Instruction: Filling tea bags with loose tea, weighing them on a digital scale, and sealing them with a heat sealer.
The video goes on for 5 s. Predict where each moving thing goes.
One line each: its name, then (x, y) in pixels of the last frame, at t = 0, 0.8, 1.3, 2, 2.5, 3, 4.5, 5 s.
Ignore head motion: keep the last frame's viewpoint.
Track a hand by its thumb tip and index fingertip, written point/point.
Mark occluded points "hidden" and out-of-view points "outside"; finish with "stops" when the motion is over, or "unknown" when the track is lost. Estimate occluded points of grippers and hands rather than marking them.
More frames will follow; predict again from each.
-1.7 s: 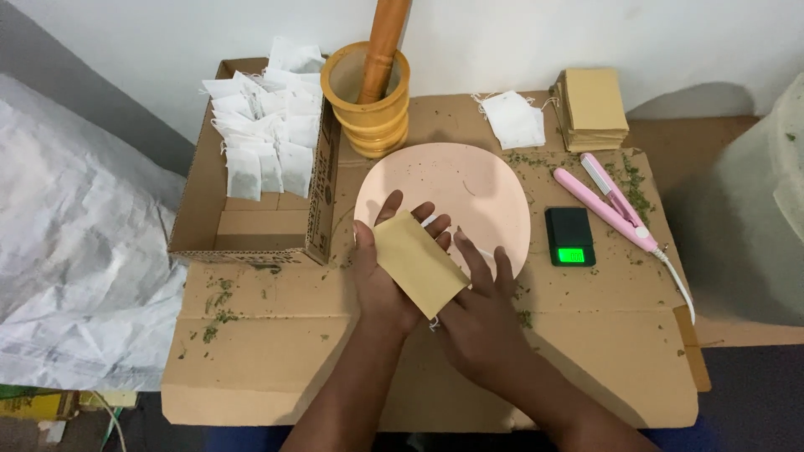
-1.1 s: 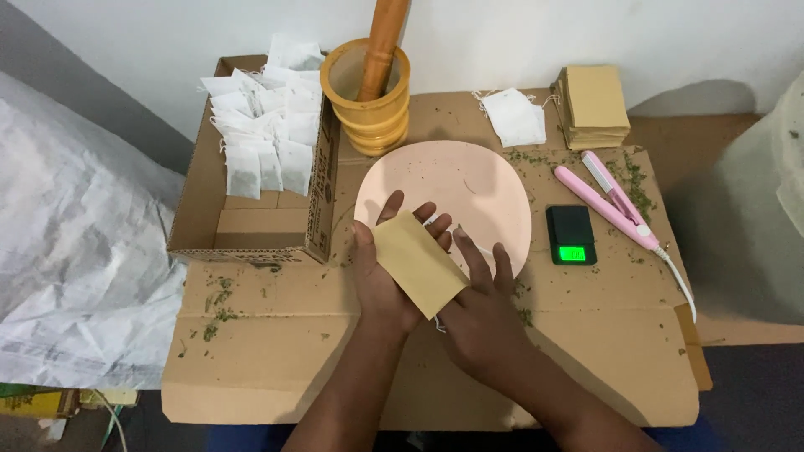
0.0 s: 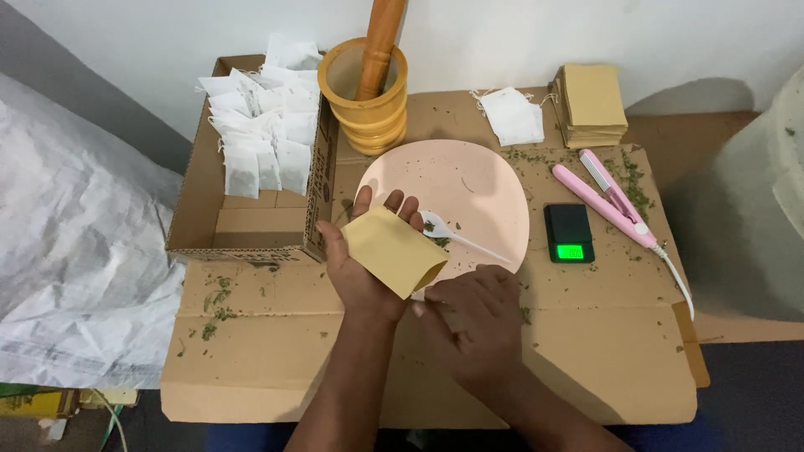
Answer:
brown kraft paper pouch: (393, 251) (392, 252) (389, 251) (391, 253) (393, 258) (414, 269) (402, 263) (399, 264)
left hand: (321, 219)/(369, 188) (318, 227)/(364, 193) (315, 231)/(360, 193) (313, 231)/(360, 196) (321, 233)/(368, 202) (339, 244)/(390, 207) (335, 238)/(379, 209) (336, 235)/(378, 211)
right hand: (422, 298)/(431, 299) (438, 287)/(438, 292) (428, 288)/(433, 299) (425, 283)/(433, 296) (442, 273)/(435, 284) (454, 280)/(445, 250) (456, 300)/(431, 277) (454, 292)/(444, 268)

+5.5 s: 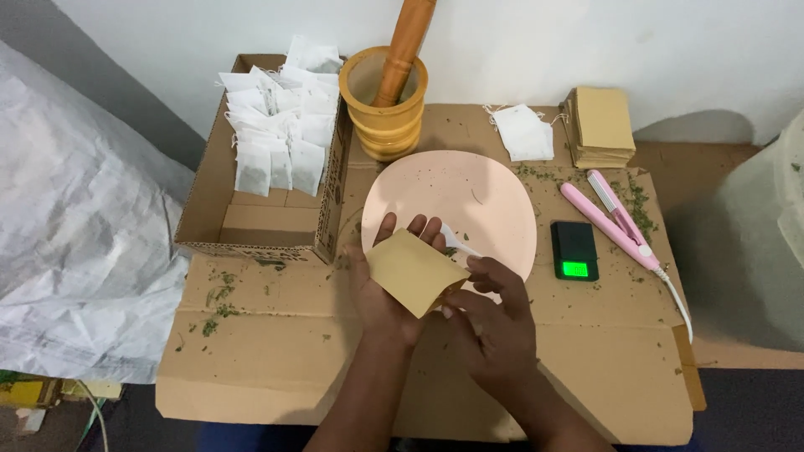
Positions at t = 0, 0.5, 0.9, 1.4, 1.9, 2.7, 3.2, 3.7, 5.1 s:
brown kraft paper pouch: (415, 271) (414, 272) (414, 272) (416, 272) (427, 264) (438, 292) (435, 300) (435, 295) (442, 288)
pink heat sealer: (614, 226) (614, 226) (614, 226) (614, 226) (614, 226) (614, 226) (614, 226) (614, 226) (639, 211)
left hand: (348, 243)/(394, 216) (347, 242)/(392, 216) (346, 242)/(392, 218) (353, 239)/(391, 217) (364, 261)/(377, 226) (442, 275)/(439, 282) (406, 264)/(418, 280) (414, 268)/(422, 279) (427, 261)/(433, 269)
right hand: (455, 304)/(446, 302) (455, 310)/(436, 300) (453, 307)/(442, 295) (475, 305)/(450, 285) (453, 286)/(490, 247) (458, 278)/(470, 244) (457, 276)/(475, 249) (467, 271)/(485, 248) (631, 235)/(644, 204)

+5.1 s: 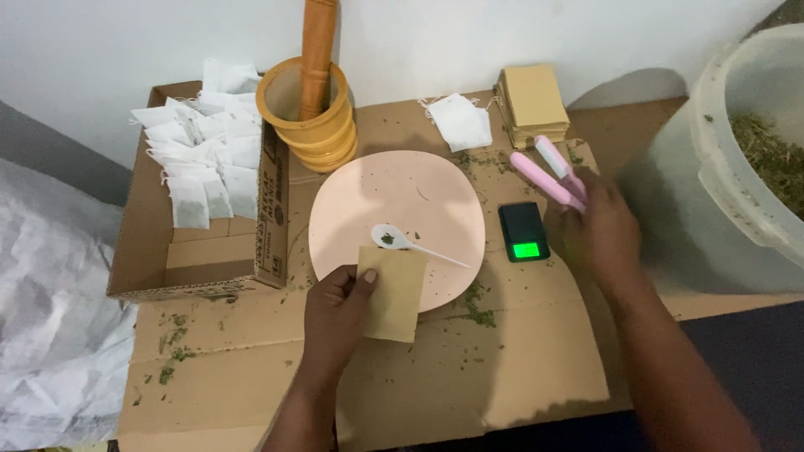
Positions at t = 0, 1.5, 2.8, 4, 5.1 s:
brown kraft paper pouch: (389, 294) (390, 313) (387, 308) stops
pink heat sealer: (565, 186) (414, 299) (414, 297) (407, 289) (406, 288)
left hand: (369, 270)/(379, 276) (371, 301)/(376, 308) (368, 313)/(372, 296) (365, 325)/(369, 312) (366, 324)/(371, 313)
right hand: (569, 208)/(578, 176) (427, 317)/(426, 280) (423, 311)/(424, 280) (422, 300)/(423, 272) (420, 301)/(422, 272)

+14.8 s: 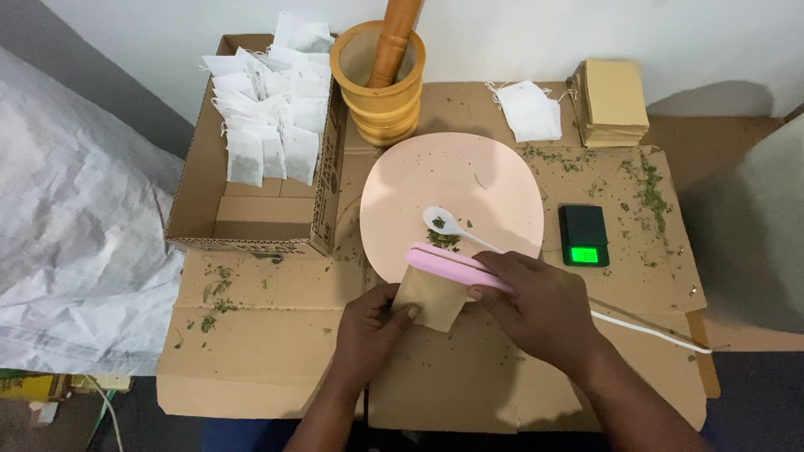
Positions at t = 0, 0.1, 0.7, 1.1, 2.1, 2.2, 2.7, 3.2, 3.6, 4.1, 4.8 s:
brown kraft paper pouch: (433, 293) (432, 292) (434, 293) (433, 292) (434, 293) (433, 292) (433, 288) (432, 285) (430, 283) (416, 268) (429, 279)
pink heat sealer: (474, 272) (474, 272) (474, 273) (475, 272) (475, 273) (474, 273) (498, 251) (645, 192) (635, 198) (642, 208) (642, 208)
left hand: (415, 308)/(417, 296) (415, 307)/(418, 295) (416, 308)/(417, 298) (416, 308)/(417, 294) (416, 308)/(419, 294) (416, 309)/(419, 295) (413, 306)/(418, 291) (411, 303)/(414, 286) (410, 302)/(410, 284) (403, 293)/(399, 279) (402, 257)/(406, 229)
right hand: (475, 290)/(478, 258) (474, 289)/(476, 258) (475, 290)/(478, 257) (476, 288)/(477, 258) (474, 290)/(477, 261) (475, 290)/(477, 260) (503, 277)/(502, 227) (640, 200)/(650, 181) (631, 205)/(642, 202) (452, 296)/(456, 256) (463, 277)/(448, 250)

